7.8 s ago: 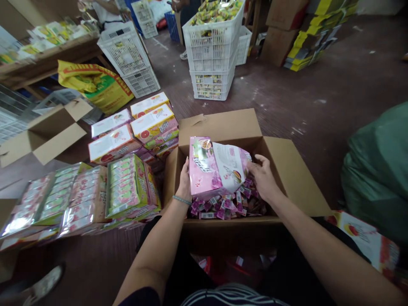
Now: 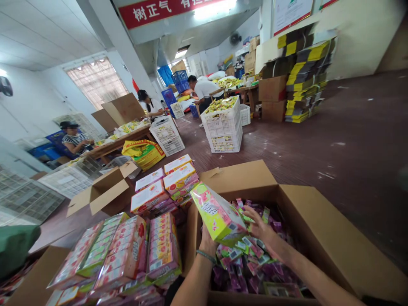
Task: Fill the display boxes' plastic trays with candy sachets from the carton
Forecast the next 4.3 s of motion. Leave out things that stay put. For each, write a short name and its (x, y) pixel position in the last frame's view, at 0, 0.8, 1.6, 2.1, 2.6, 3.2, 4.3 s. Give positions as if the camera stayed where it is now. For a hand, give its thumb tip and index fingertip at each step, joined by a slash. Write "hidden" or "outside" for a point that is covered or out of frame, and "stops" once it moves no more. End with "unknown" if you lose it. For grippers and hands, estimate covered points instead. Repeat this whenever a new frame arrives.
lime green candy display box: (218, 213) (248, 209) (244, 208) (243, 210) (247, 206) (241, 208) (239, 210)
right hand: (249, 225)/(245, 209) (265, 220)/(268, 193) (265, 218)/(271, 190) (265, 220)/(273, 190) (270, 204)/(274, 188) (262, 209)/(269, 192) (262, 213)/(264, 194)

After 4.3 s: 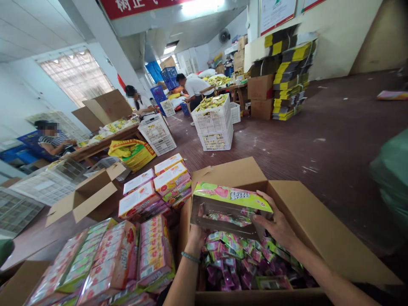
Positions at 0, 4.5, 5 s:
pink and yellow grapefruit display box: (155, 251) (155, 251) (166, 239)
right hand: (253, 212)/(255, 192) (370, 234)/(359, 232) (323, 215)/(306, 213)

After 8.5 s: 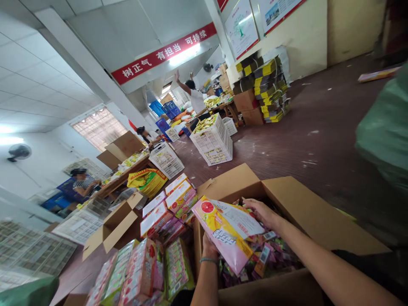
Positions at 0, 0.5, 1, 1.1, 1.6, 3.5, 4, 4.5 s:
pink and yellow grapefruit display box: (226, 231) (219, 217) (229, 220) (227, 222) (225, 241) (224, 224) stops
left hand: (213, 223)/(218, 218) (208, 221)/(216, 210) (200, 224)/(213, 222) (201, 230)/(214, 228) (199, 252)/(217, 247) (194, 235)/(198, 233) (199, 236)/(207, 235) (203, 236)/(210, 235)
right hand: (242, 202)/(243, 205) (234, 228)/(236, 201) (244, 221)/(242, 194) (242, 223)/(240, 195) (245, 245)/(232, 214) unknown

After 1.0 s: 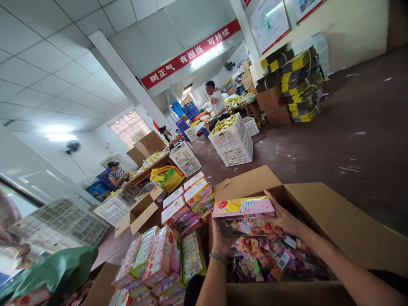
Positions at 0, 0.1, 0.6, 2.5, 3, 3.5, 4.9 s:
pink and yellow grapefruit display box: (244, 214) (243, 216) (240, 235) (240, 219) stops
left hand: (215, 216)/(229, 216) (216, 222)/(229, 222) (214, 242)/(231, 240) (209, 226)/(213, 224) (214, 227)/(221, 228) (218, 228)/(225, 228) (223, 232)/(224, 227)
right hand: (260, 216)/(259, 192) (257, 218)/(257, 192) (260, 242)/(248, 211) unknown

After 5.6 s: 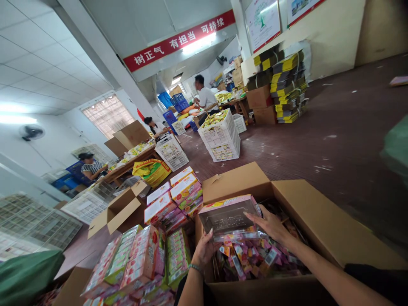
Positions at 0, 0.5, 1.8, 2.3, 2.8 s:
pink and yellow grapefruit display box: (230, 217) (232, 218) (240, 214) (240, 216) (269, 204)
left hand: (212, 232)/(213, 229) (214, 232)/(214, 230) (229, 232)/(224, 222) unknown
right hand: (247, 213)/(249, 211) (249, 209)/(248, 204) (253, 201)/(256, 200) (252, 207)/(261, 206) (277, 204)/(293, 189)

